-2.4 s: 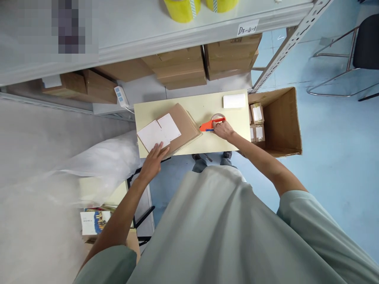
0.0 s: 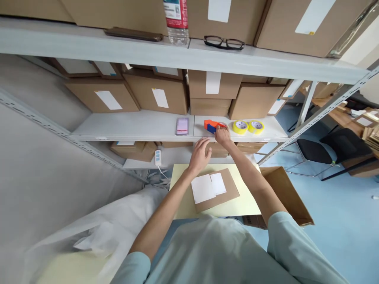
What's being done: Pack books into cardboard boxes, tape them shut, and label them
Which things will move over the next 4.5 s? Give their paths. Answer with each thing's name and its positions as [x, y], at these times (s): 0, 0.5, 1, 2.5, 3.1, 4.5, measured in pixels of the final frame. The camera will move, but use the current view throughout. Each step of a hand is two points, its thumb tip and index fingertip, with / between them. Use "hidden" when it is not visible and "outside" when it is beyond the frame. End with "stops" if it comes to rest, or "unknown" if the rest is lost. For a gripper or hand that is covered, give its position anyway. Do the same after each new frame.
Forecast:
sealed cardboard box with white labels: [215, 189] [215, 189] [210, 189] [224, 184] [224, 176] [220, 181]
left hand: [209, 148]/[212, 140] [197, 179]/[195, 171] [190, 203]/[190, 204] [212, 184]/[205, 190] [207, 180]/[204, 182] [243, 171]/[245, 170]
right hand: [216, 132]/[218, 128] [226, 151]/[228, 146] [242, 190]/[236, 195] [242, 180]/[242, 188] [247, 178]/[242, 181] [260, 176]/[257, 176]

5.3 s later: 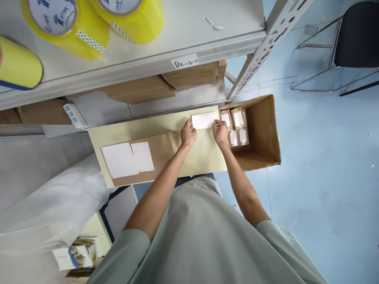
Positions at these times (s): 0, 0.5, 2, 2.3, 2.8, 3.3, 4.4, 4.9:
white adhesive label: [203, 121] [203, 121] [184, 122] [183, 123] [184, 123] [143, 132] [139, 186] [101, 198]
right hand: [214, 123]/[213, 120] [213, 122]/[213, 119] [194, 115]/[194, 125] [193, 115]/[193, 125] [193, 114]/[194, 124] [192, 115]/[192, 124] [146, 188]/[165, 183] [95, 207]/[129, 196]

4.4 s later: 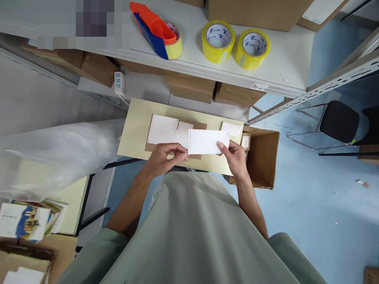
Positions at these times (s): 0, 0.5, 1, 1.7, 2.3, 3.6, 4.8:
white adhesive label: [208, 142] [185, 139] [131, 134] [92, 140] [92, 143] [127, 144] [176, 144]
left hand: [189, 155]/[187, 158] [162, 151]/[162, 154] [110, 149]/[113, 152] [88, 145]/[95, 150] [90, 150]/[95, 154] [84, 106]/[60, 90] [163, 139]/[161, 139]
right hand: [218, 143]/[218, 150] [190, 139]/[196, 147] [130, 134]/[145, 143] [96, 145]/[108, 147] [94, 149]/[100, 152] [130, 144]/[140, 150] [177, 154]/[177, 154]

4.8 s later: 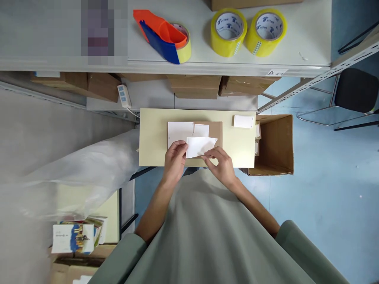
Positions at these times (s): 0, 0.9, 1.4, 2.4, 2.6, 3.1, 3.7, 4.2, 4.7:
white adhesive label: [201, 147] [198, 152] [196, 147] [197, 140] stops
left hand: [188, 145]/[185, 144] [187, 149]/[181, 148] [185, 145]/[180, 143] [186, 138]/[183, 134] [185, 137]/[183, 134] [185, 137]/[184, 134] [185, 137]/[184, 135] [186, 138]/[178, 129] [185, 143]/[182, 132]
right hand: [203, 157]/[203, 156] [213, 155]/[214, 157] [208, 145]/[212, 150] [210, 139]/[210, 142] [210, 139]/[210, 142] [208, 136]/[208, 139] [196, 134]/[197, 136] [193, 140]/[194, 142] [189, 144]/[192, 141]

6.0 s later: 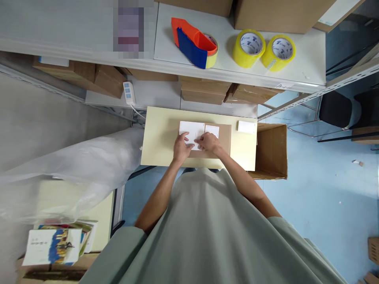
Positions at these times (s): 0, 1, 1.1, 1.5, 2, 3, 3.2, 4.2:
sealed cardboard box with white labels: [205, 140] [205, 140] [205, 140] [203, 142] [207, 140] [210, 158] [219, 164] [288, 181]
left hand: [192, 145]/[190, 134] [192, 145]/[189, 134] [191, 145]/[188, 134] [176, 160]/[177, 151] [181, 141]/[180, 139] [188, 154]/[181, 162] [197, 158]/[188, 166] [270, 179]/[263, 181]
right hand: [196, 141]/[200, 146] [218, 143]/[220, 150] [224, 143]/[227, 151] [225, 160]/[224, 155] unknown

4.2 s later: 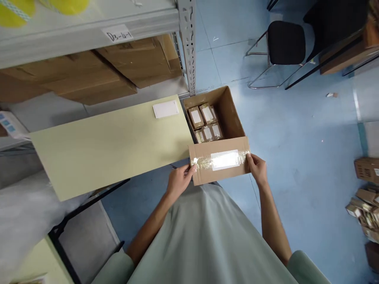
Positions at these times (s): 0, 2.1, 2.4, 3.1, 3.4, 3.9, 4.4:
sealed cardboard box with white labels: [220, 160] [207, 134] stops

